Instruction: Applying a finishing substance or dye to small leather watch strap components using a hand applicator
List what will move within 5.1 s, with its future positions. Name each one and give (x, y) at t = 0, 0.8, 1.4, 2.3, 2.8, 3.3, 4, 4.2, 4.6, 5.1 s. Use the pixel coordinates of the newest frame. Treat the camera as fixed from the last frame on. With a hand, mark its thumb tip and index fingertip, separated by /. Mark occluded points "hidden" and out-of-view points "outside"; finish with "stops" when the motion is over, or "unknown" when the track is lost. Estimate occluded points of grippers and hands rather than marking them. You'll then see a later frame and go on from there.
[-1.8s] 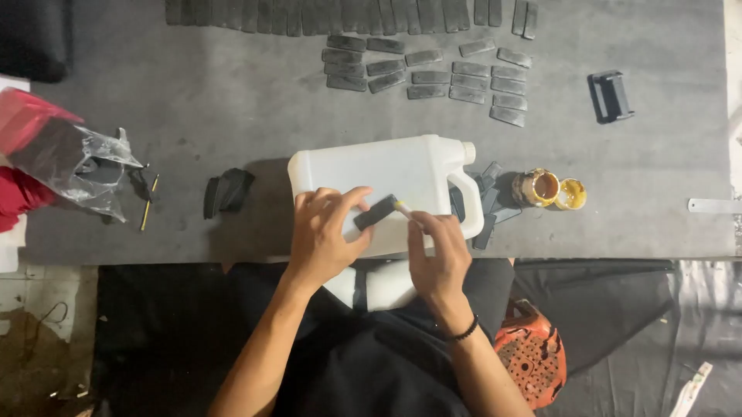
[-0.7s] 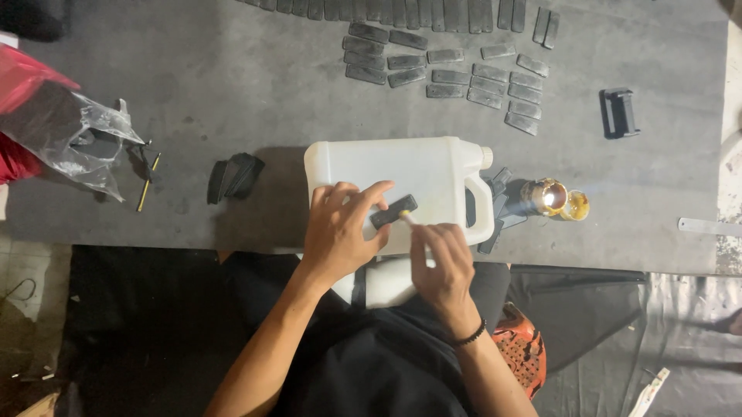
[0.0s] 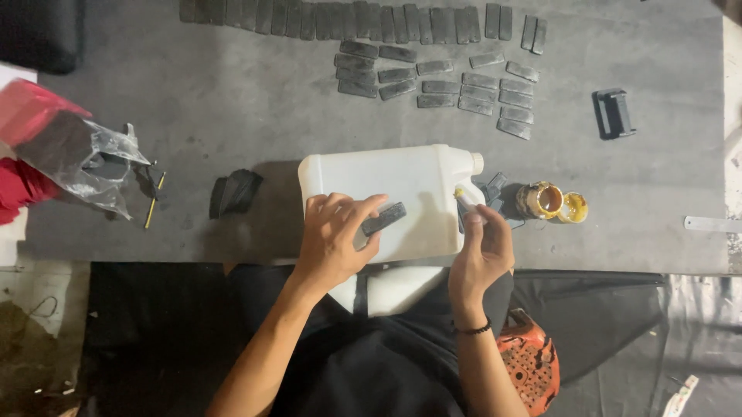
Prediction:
white applicator with yellow tip: (467, 199) (439, 186) (436, 184) (435, 183) (438, 184) (435, 195) (435, 190) (435, 193) (433, 191) (475, 188)
small black leather strip: (384, 218) (371, 107) (400, 116) (398, 109) stops
left hand: (376, 230)/(387, 198) (363, 107)/(372, 67) (383, 95)/(415, 86) (394, 83)/(411, 81) (379, 123)/(386, 107) (323, 223)/(307, 182) (301, 217)/(301, 205) (269, 229)/(275, 220) (226, 209)/(212, 196) (221, 213)/(212, 199)
right hand: (478, 215)/(481, 206) (448, 198)/(449, 193) (445, 197)/(447, 191) (445, 196)/(445, 189) (449, 196)/(446, 191) (446, 205)/(448, 198) (446, 201)/(453, 193) (446, 203)/(452, 195) (446, 201)/(450, 195) (486, 200)/(488, 193)

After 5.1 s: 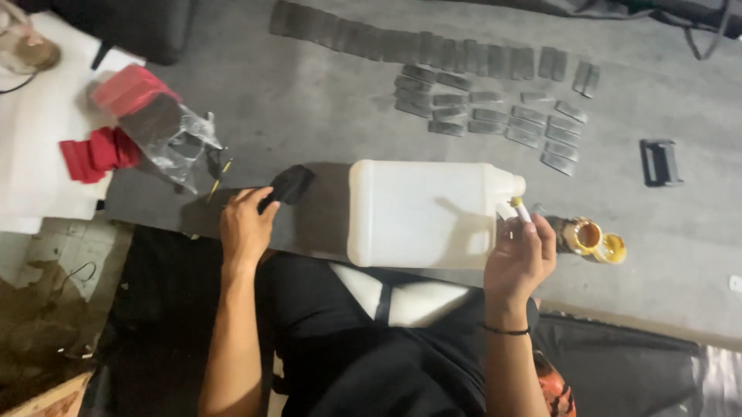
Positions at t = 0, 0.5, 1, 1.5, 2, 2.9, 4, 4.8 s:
white applicator with yellow tip: (522, 211) (555, 245) (589, 280) (621, 266) (614, 239) (676, 252) (717, 280) (464, 227)
small black leather strip: (268, 202) (371, 207) (455, 227) (464, 229) (465, 228) (464, 227) (460, 228) (448, 225)
left hand: (276, 203)/(270, 190) (367, 220)/(370, 210) (444, 236)/(443, 221) (444, 235)/(451, 227) (443, 233)/(445, 226) (442, 232)/(443, 227) (421, 217)/(428, 209) (429, 233)/(426, 225)
right hand: (531, 224)/(534, 217) (562, 261)/(563, 252) (595, 298)/(600, 292) (630, 273)/(635, 269) (618, 237)/(616, 239) (707, 261)/(678, 262) outside/(740, 291) (471, 237)/(469, 230)

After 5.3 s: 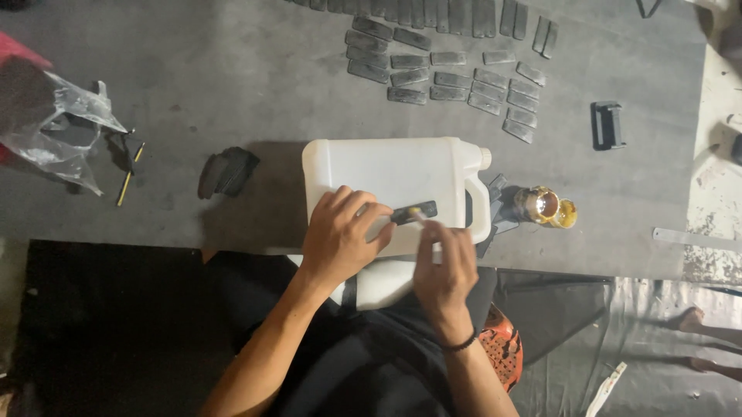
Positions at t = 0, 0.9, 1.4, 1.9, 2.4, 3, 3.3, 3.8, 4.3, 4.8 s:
white applicator with yellow tip: (422, 219) (439, 211) (444, 215) (417, 226) (413, 222) (397, 220) (398, 218) (417, 225) (437, 212) (399, 220)
left hand: (399, 222)/(389, 213) (396, 222)/(386, 217) (395, 220)/(384, 218) (392, 223)/(385, 219) (377, 213)/(383, 210) (361, 210)/(371, 197) stops
right hand: (431, 228)/(427, 223) (450, 216)/(446, 209) (456, 223)/(451, 217) (428, 235)/(422, 231) (421, 230)/(417, 228) (405, 228)/(398, 225) (408, 228)/(401, 223) (426, 237)/(418, 234) (446, 219)/(444, 213) (408, 229)/(402, 224)

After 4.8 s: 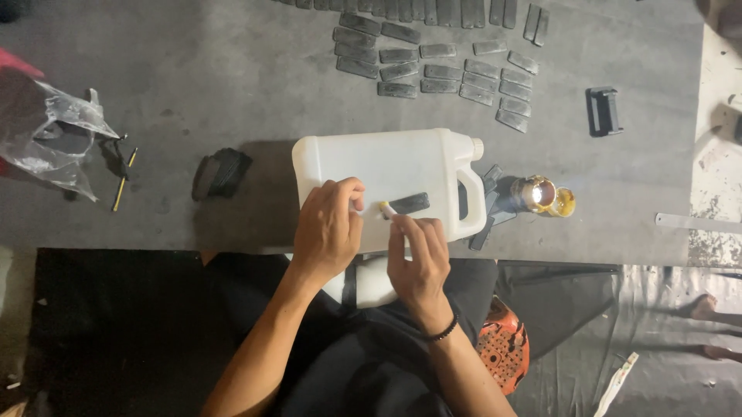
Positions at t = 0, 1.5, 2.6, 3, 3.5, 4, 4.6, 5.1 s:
white applicator with yellow tip: (391, 212) (460, 210) stops
left hand: (349, 209)/(363, 191) (377, 242)/(370, 206) (369, 234)/(357, 207) (380, 233)/(360, 207) (375, 235)/(360, 210) (382, 217)/(361, 199) (389, 206)/(368, 177) (371, 195)/(369, 180)
right hand: (399, 221)/(393, 216) (476, 220)/(472, 209) (476, 216)/(469, 205) (476, 217)/(468, 206) (478, 218)/(471, 206) stops

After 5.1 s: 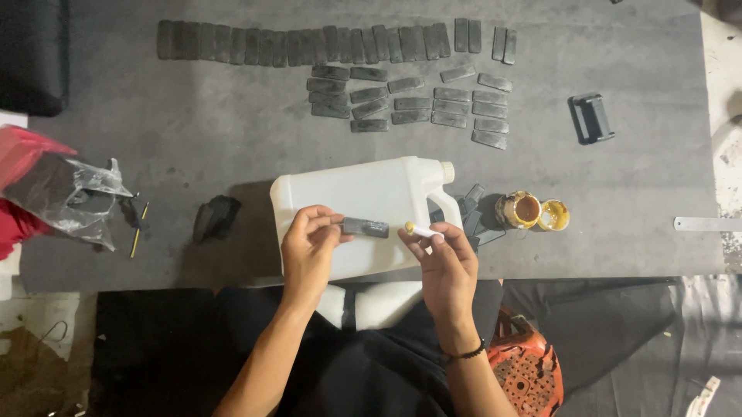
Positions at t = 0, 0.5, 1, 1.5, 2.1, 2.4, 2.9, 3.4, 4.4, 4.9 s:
white applicator with yellow tip: (422, 232) (422, 231) (432, 227) (424, 219) (480, 224) (474, 228) (483, 220) (453, 170) (301, 203) (303, 202)
small black leather strip: (365, 228) (363, 226) (362, 216) (435, 117) (452, 129) (450, 137) (448, 140) (448, 140) (449, 140) (452, 127)
left hand: (334, 228)/(332, 214) (325, 228)/(329, 216) (337, 229)/(329, 213) (412, 122)/(407, 108) (431, 137)/(432, 127) (427, 127)/(434, 125) (427, 118)/(436, 119) (425, 183)/(421, 183) (303, 209)/(318, 220) (306, 209)/(319, 219)
right hand: (438, 236)/(432, 226) (438, 236)/(432, 226) (449, 235)/(444, 223) (441, 225)/(431, 219) (495, 233)/(489, 225) (488, 236)/(483, 227) (498, 228)/(493, 219) (461, 188)/(466, 184) (474, 176)/(449, 167) (473, 165)/(459, 142)

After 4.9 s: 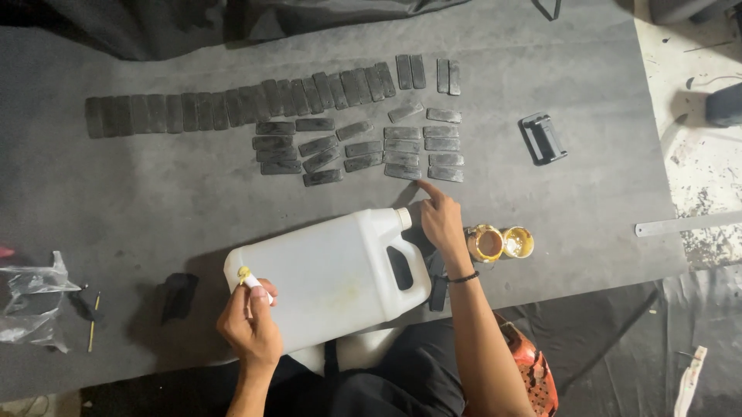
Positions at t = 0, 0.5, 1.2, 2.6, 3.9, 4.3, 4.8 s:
white applicator with yellow tip: (253, 283) (253, 281) (255, 283) (293, 356) (396, 333) (443, 315) (436, 276)
small black leather strip: hidden hidden hidden hidden (314, 307) (324, 304) (326, 299)
left hand: (256, 291)/(273, 295) (256, 292)/(274, 297) (259, 297)/(276, 303) (244, 416)/(246, 367) (304, 322)/(299, 313) (316, 320)/(309, 304) (318, 316)/(311, 295)
right hand: (429, 207)/(414, 182) (432, 210)/(417, 188) (428, 204)/(417, 184) (303, 368)/(297, 354) (412, 330)/(402, 316) (454, 324)/(454, 314) (455, 285)/(441, 275)

